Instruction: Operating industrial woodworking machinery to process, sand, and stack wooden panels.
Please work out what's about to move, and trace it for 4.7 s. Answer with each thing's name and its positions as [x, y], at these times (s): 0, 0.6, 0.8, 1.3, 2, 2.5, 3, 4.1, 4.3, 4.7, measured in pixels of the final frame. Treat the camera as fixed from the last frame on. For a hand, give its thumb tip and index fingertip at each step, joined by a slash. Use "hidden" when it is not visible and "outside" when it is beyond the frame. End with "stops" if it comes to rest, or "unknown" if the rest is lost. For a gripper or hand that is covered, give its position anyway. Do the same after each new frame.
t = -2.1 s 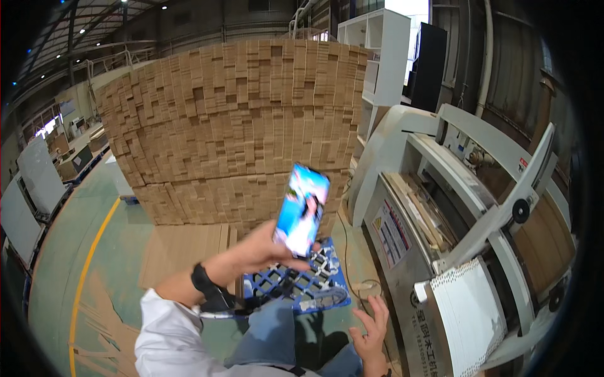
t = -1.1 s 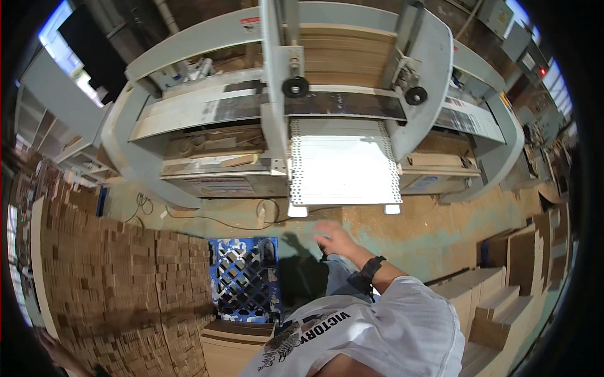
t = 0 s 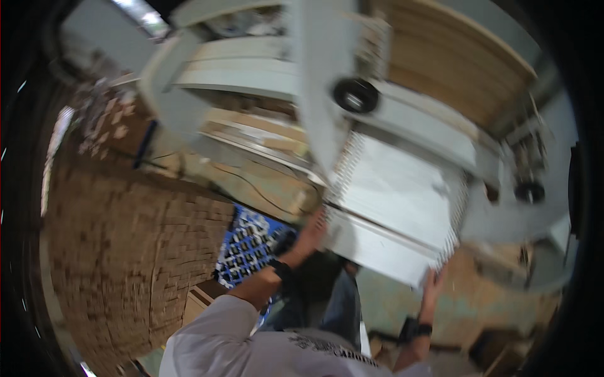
bundle of long white-edged panels: [377, 250] [381, 250] [379, 251] [377, 254] [356, 267] [302, 290] [331, 238] [235, 304] [227, 306] [226, 302]
left hand: [325, 227]/[323, 212] [332, 217]/[329, 206] [332, 225]/[328, 211] [358, 275]/[376, 247] [344, 285]/[373, 263] [297, 303]/[316, 313] [263, 312]/[258, 297] [272, 331]/[276, 323] [261, 327]/[260, 320] [267, 327]/[269, 326]
right hand: [432, 271]/[444, 262] [443, 269]/[444, 262] [435, 271]/[444, 262] [428, 273]/[442, 267] [424, 279]/[434, 272] [326, 302]/[318, 301] [334, 260]/[335, 231] [228, 309]/[230, 302] [221, 309]/[224, 303] [215, 307]/[219, 301]

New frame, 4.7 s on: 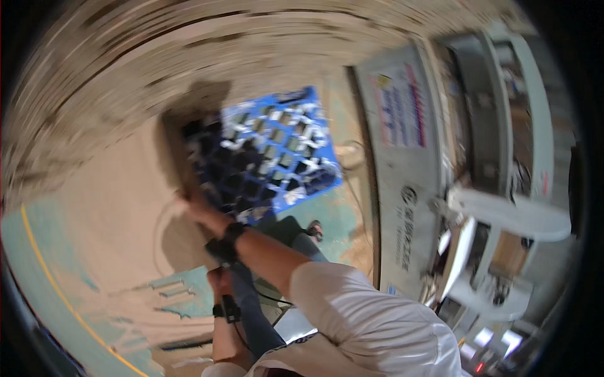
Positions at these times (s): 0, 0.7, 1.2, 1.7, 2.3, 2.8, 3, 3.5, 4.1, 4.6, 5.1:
left hand: [223, 264]/[222, 261] [433, 258]/[434, 263] [454, 305]/[449, 307] [422, 365]/[419, 367] outside outside outside outside outside outside outside
right hand: [175, 192]/[180, 180] [415, 306]/[407, 302] [370, 364]/[364, 361] outside outside outside outside outside outside outside outside

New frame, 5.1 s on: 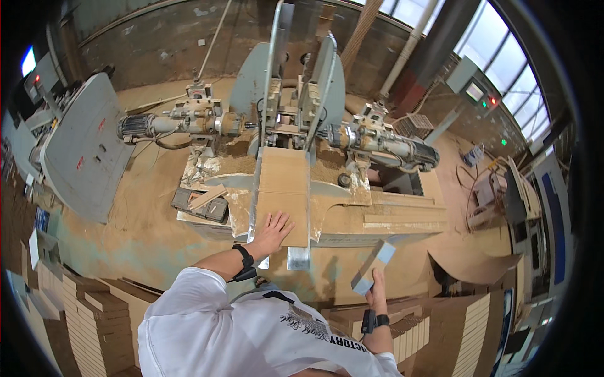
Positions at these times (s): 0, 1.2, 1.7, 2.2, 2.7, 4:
shiny ribbed metal block: [374, 267] [275, 178] [281, 164] stops
batch of drilled wooden slats: [283, 196] [282, 225] [277, 227] [276, 223] [278, 218] [281, 218]
left hand: [281, 244]/[293, 224] [285, 278]/[295, 251] [285, 277]/[293, 252] [283, 262]/[292, 238] [288, 265]/[295, 228] [283, 259]/[282, 262]
right hand: [375, 271]/[373, 265] [277, 180]/[272, 174] [273, 187]/[271, 170] [274, 186]/[273, 169] [272, 195]/[270, 174] [278, 188]/[281, 169]

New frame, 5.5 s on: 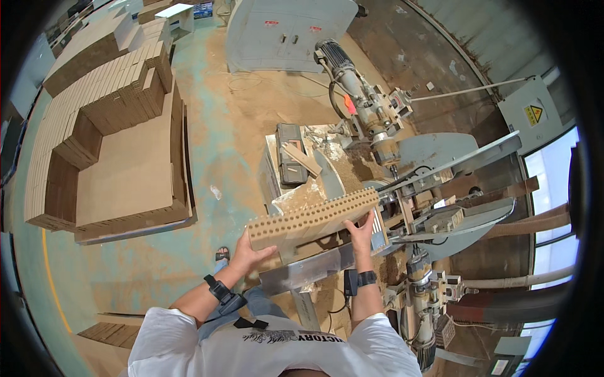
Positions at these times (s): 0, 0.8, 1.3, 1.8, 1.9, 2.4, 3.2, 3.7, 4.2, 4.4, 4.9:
batch of drilled wooden slats: [312, 226] [320, 273] [279, 244] [146, 145] [140, 133] [161, 61] [152, 49] [156, 55] [180, 59] [186, 83] [178, 114]
left hand: [275, 248]/[265, 229] [277, 275]/[287, 279] [236, 235]/[246, 242] [105, 113]/[120, 128] [108, 107]/[119, 118] [144, 41]/[140, 49] [141, 30]/[141, 42] [137, 49]/[149, 59] [156, 56]/[166, 64] [165, 78]/[172, 87] [168, 114]/[175, 118]
right hand: [343, 221]/[365, 206] [356, 244]/[368, 236] [330, 248]/[347, 229] [191, 161]/[202, 163] [178, 144]/[187, 148] [166, 82]/[162, 89] [154, 67]/[151, 74] [158, 63]/[154, 69] [183, 66]/[180, 72] [185, 86]/[182, 93] [174, 104]/[172, 110]

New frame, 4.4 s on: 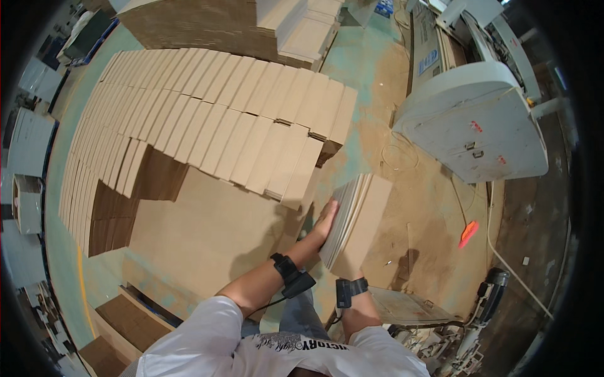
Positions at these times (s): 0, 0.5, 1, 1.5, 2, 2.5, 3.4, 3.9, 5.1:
batch of drilled wooden slats: [357, 223] [315, 207] [300, 208] [310, 190] [310, 186] [306, 177] [306, 176] [316, 175] hidden
left hand: [332, 203]/[333, 200] [303, 200]/[308, 202] [295, 212]/[295, 206] [294, 207]/[297, 203] [286, 204]/[293, 201] [268, 201]/[285, 201] [240, 256]/[249, 262] [218, 264]/[226, 269] outside
right hand: [353, 227]/[341, 219] [318, 198]/[309, 195] [316, 192]/[306, 190] [328, 176]/[310, 176] [333, 178]/[315, 172] [330, 173]/[315, 166] [324, 182]/[321, 174] [335, 194]/[326, 189] [190, 308]/[200, 299]

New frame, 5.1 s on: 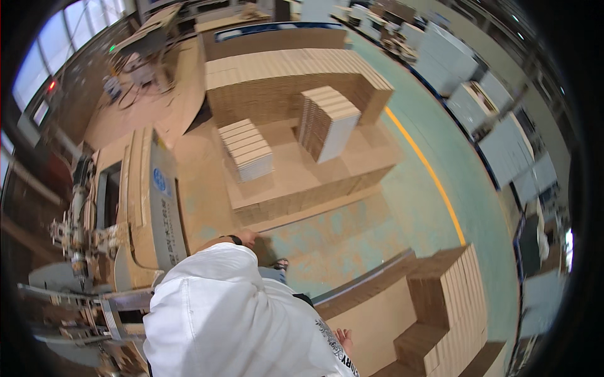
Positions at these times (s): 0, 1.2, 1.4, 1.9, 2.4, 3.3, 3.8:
small stack of wooden slats: [252, 159] [254, 165] [257, 161] [250, 177] [175, 228] [137, 316] [135, 322]
left hand: [259, 237]/[258, 240] [237, 177]/[244, 178] [243, 173]/[244, 176] [229, 189]/[235, 189] [160, 254]/[165, 244] [138, 339]/[138, 329] [158, 351]/[155, 345]
right hand: [352, 331]/[346, 330] [274, 159]/[269, 167] [280, 163]/[275, 167] [268, 165]/[263, 172] [180, 203]/[179, 211] [127, 294]/[134, 301] [105, 288]/[113, 288]

